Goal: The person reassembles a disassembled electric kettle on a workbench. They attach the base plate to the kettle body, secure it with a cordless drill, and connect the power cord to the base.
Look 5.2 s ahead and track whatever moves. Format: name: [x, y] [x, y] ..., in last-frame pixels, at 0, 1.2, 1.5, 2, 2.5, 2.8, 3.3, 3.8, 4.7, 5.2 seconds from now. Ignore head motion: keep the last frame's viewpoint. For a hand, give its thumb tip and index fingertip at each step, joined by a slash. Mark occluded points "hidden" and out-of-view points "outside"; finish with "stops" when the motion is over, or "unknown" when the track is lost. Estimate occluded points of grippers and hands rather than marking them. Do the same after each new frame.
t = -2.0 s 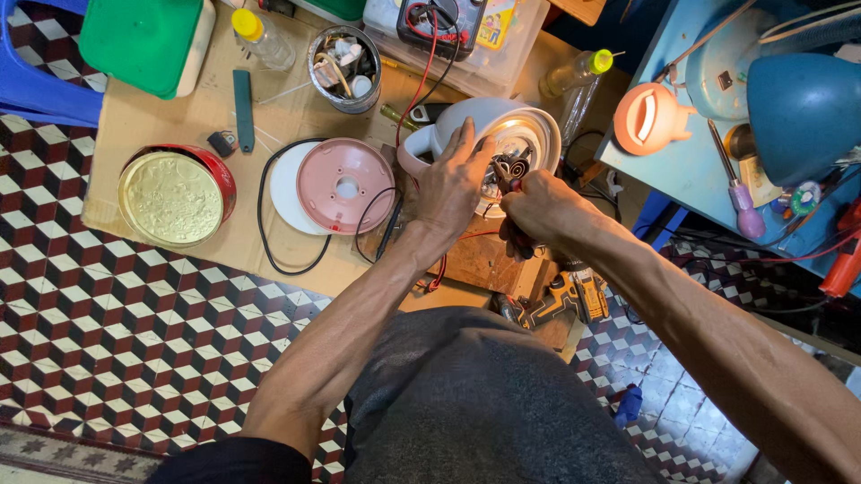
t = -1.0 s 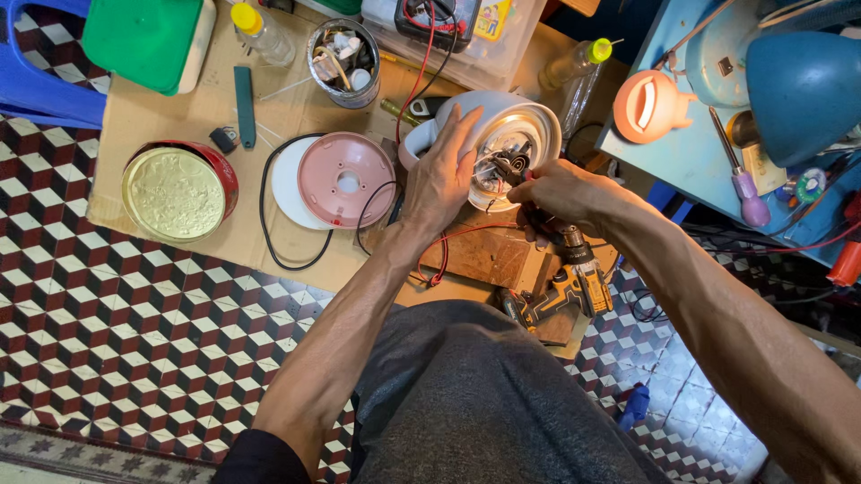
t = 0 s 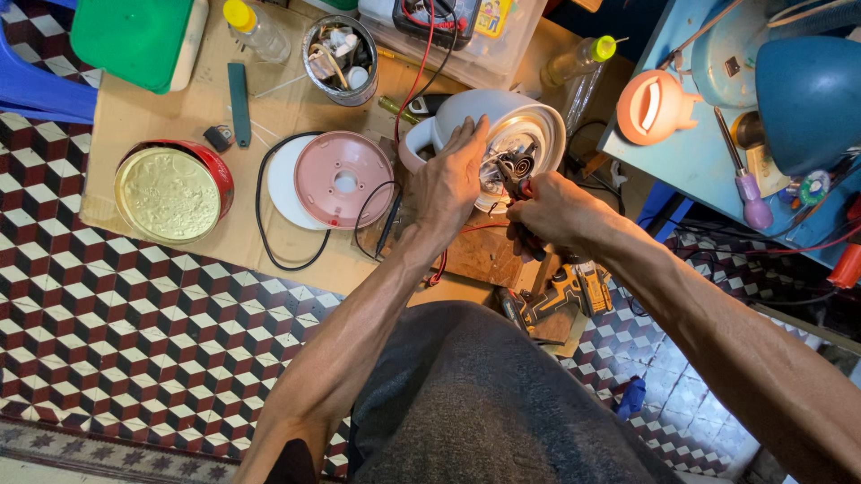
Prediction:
white electric kettle body with pink handle: [495, 142] [506, 135] [523, 129] [529, 191] [511, 193] [508, 189] [515, 187] [504, 199] [487, 194] [487, 194]
round pink kettle base plate: [344, 180] [344, 180] [344, 180] [344, 180] [344, 180] [344, 180] [344, 180] [344, 180] [344, 180] [328, 168]
pliers with red and black handles: [522, 208] [525, 261] [526, 243] [511, 258] stops
left hand: [480, 149]/[485, 118] [483, 120]/[484, 98] [510, 100]/[523, 80] [559, 142]/[570, 134] [535, 136]/[541, 124] [521, 120]/[524, 101] [504, 230]/[489, 192] [497, 227]/[478, 183] [366, 250]/[355, 233] [292, 184]/[273, 183]
right hand: [513, 210]/[520, 236] [523, 268]/[524, 274] [529, 242]/[534, 234] [601, 200]/[584, 180] [578, 210]/[567, 199] [568, 208]/[560, 197] [555, 231]/[552, 208] [536, 248]/[546, 217] [542, 273]/[551, 245] [462, 284]/[459, 267]

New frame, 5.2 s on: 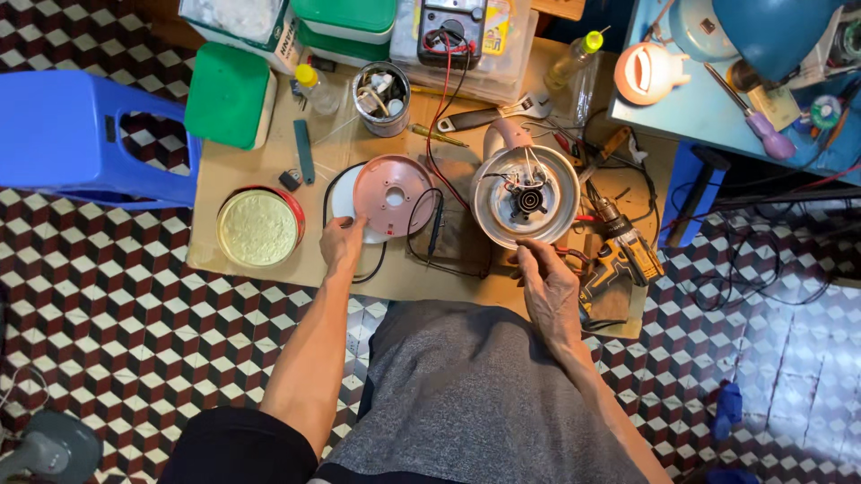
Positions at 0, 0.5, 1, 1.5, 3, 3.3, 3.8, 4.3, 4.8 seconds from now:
round pink kettle base plate: [394, 195] [362, 163] [395, 124] [435, 140] [553, 143] [551, 119] [562, 120] [572, 139] [573, 124]
left hand: [365, 216]/[349, 221] [349, 202]/[346, 200] [362, 172]/[360, 157] [405, 196]/[399, 186] [487, 185]/[475, 168] [494, 183]/[479, 168] [500, 183]/[485, 168] [501, 181]/[493, 161] [503, 171]/[492, 171]
right hand: [523, 252]/[518, 242] [474, 226]/[466, 221] [453, 177]/[451, 164] [461, 206]/[452, 203] [521, 182]/[518, 169] [518, 176]/[519, 165] stops

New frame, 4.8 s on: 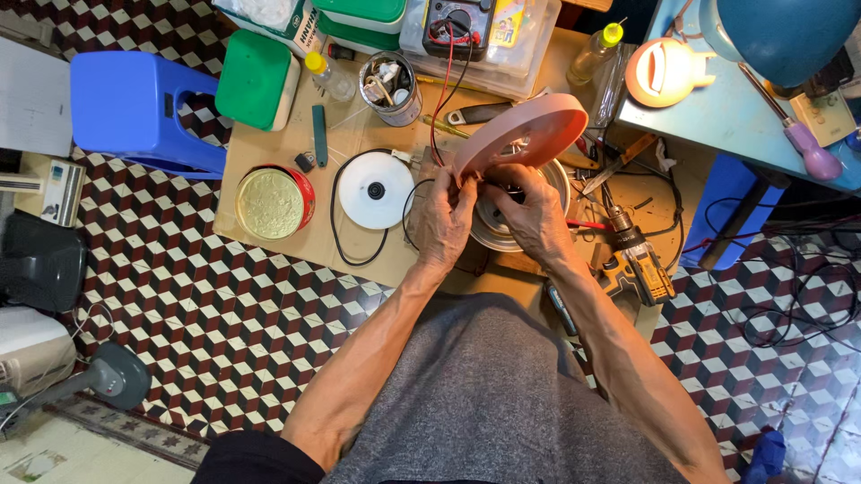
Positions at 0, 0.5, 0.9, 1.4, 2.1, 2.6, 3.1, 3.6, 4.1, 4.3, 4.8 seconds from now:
round pink kettle base plate: [521, 137] [505, 127] [531, 132] [538, 143] [506, 138] [477, 109] [487, 115] [476, 109] [475, 108] [481, 112] [491, 116]
left hand: [472, 181]/[465, 180] [474, 179]/[471, 173] [483, 172]/[472, 144] [491, 185]/[484, 156] [459, 174]/[459, 143] [463, 161]/[447, 155] [467, 160]/[453, 146] [461, 158]/[448, 149] [455, 158]/[446, 142] [457, 160]/[448, 143] [462, 152]/[459, 137]
right hand: [489, 189]/[490, 171] [497, 190]/[499, 179] [499, 183]/[496, 166] [498, 185]/[494, 173] [482, 179]/[480, 161] [476, 156]/[474, 147] [474, 152]/[469, 147] [477, 152]/[472, 143] [474, 157]/[473, 152] [473, 152]/[472, 148] [474, 147]/[472, 139]

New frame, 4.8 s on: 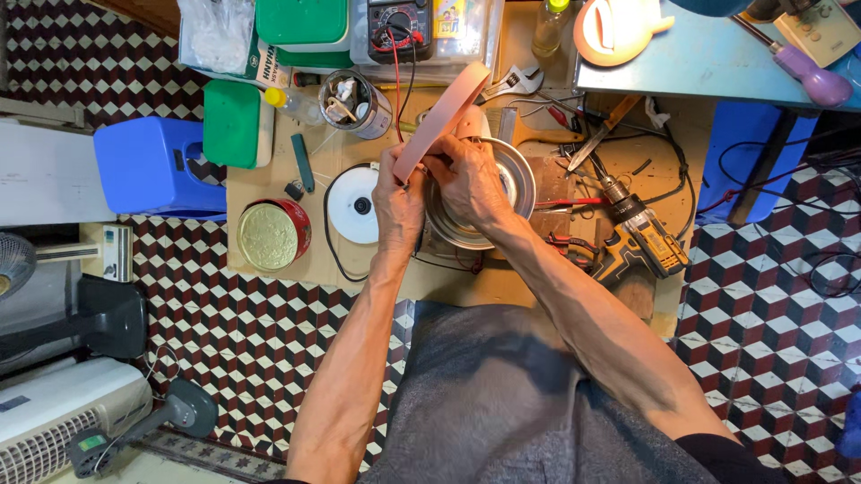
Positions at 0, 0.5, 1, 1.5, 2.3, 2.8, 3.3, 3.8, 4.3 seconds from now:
round pink kettle base plate: [441, 122] [447, 124] [444, 123] [453, 125] [446, 122] [454, 123] [471, 137] [484, 178] [477, 195]
left hand: [421, 165]/[413, 151] [420, 167]/[416, 151] [426, 169]/[415, 153] [428, 169]/[421, 158] [424, 169]/[415, 162] [425, 169]/[419, 155] [437, 182]/[428, 144] [426, 204]/[414, 149] [418, 193]/[419, 165]
right hand: [427, 160]/[424, 151] [434, 164]/[431, 151] [431, 164]/[435, 156] [437, 159]/[437, 145] [429, 165]/[428, 153] [434, 162]/[433, 148] [574, 101]/[547, 101] [540, 179]/[539, 155] [529, 219]/[537, 186]

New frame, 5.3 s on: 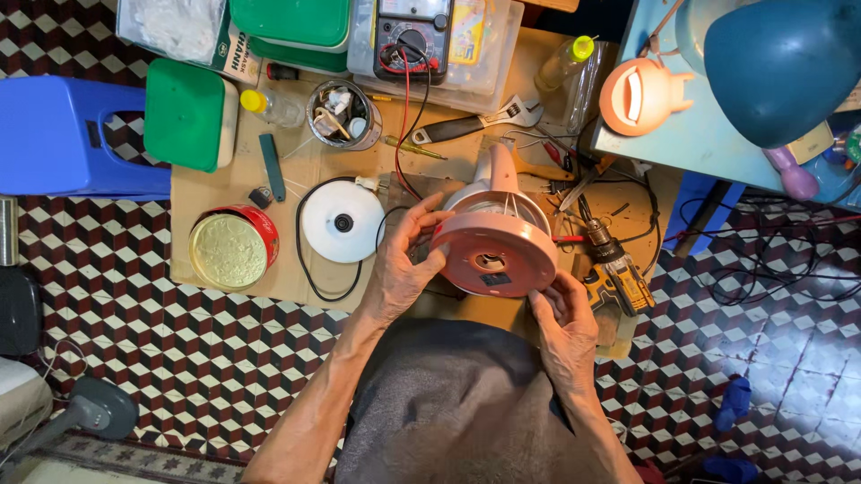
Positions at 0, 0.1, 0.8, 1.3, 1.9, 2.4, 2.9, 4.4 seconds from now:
left hand: [447, 250]/[438, 196] [447, 249]/[439, 197] [454, 244]/[444, 223] [460, 242]/[450, 222] [458, 233]/[448, 212] [452, 231]/[444, 211] [453, 228]/[447, 206] [467, 229]/[466, 202]
right hand: [536, 297]/[548, 270] [536, 296]/[548, 270] [548, 265]/[555, 250] [551, 252]/[554, 248] [546, 249]/[553, 243] [539, 250]/[548, 239] [541, 247]/[551, 225] [549, 249]/[557, 225]

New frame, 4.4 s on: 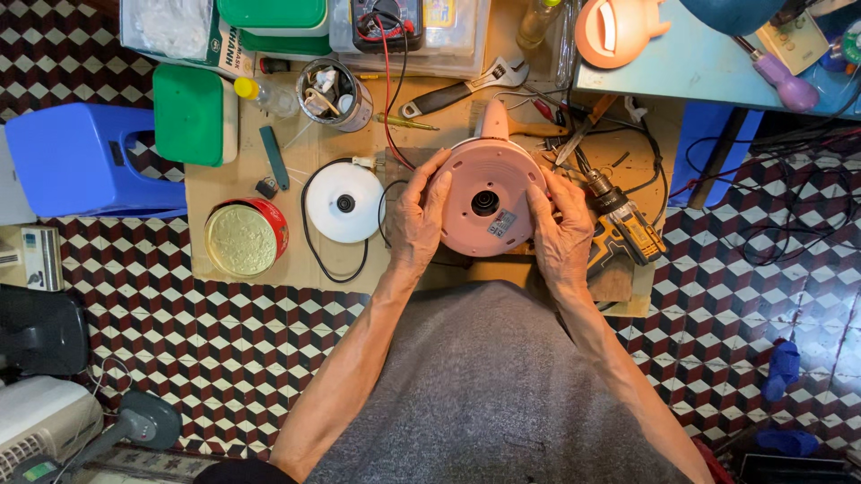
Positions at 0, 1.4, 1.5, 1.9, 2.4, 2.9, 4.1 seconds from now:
round pink kettle base plate: [486, 200] [472, 223] [473, 221] [474, 219] [476, 215] [477, 205] [480, 195]
left hand: [447, 175]/[446, 152] [441, 217]/[447, 197] [442, 216]/[448, 196] [445, 208]/[450, 192] [450, 189]/[456, 176] [446, 160]/[453, 150] [453, 148]/[453, 146]
right hand: [532, 190]/[540, 167] [502, 184]/[506, 163] [494, 186]/[498, 161] [491, 189]/[488, 170] [493, 184]/[491, 171] [499, 183]/[494, 163] [505, 164]/[508, 146]

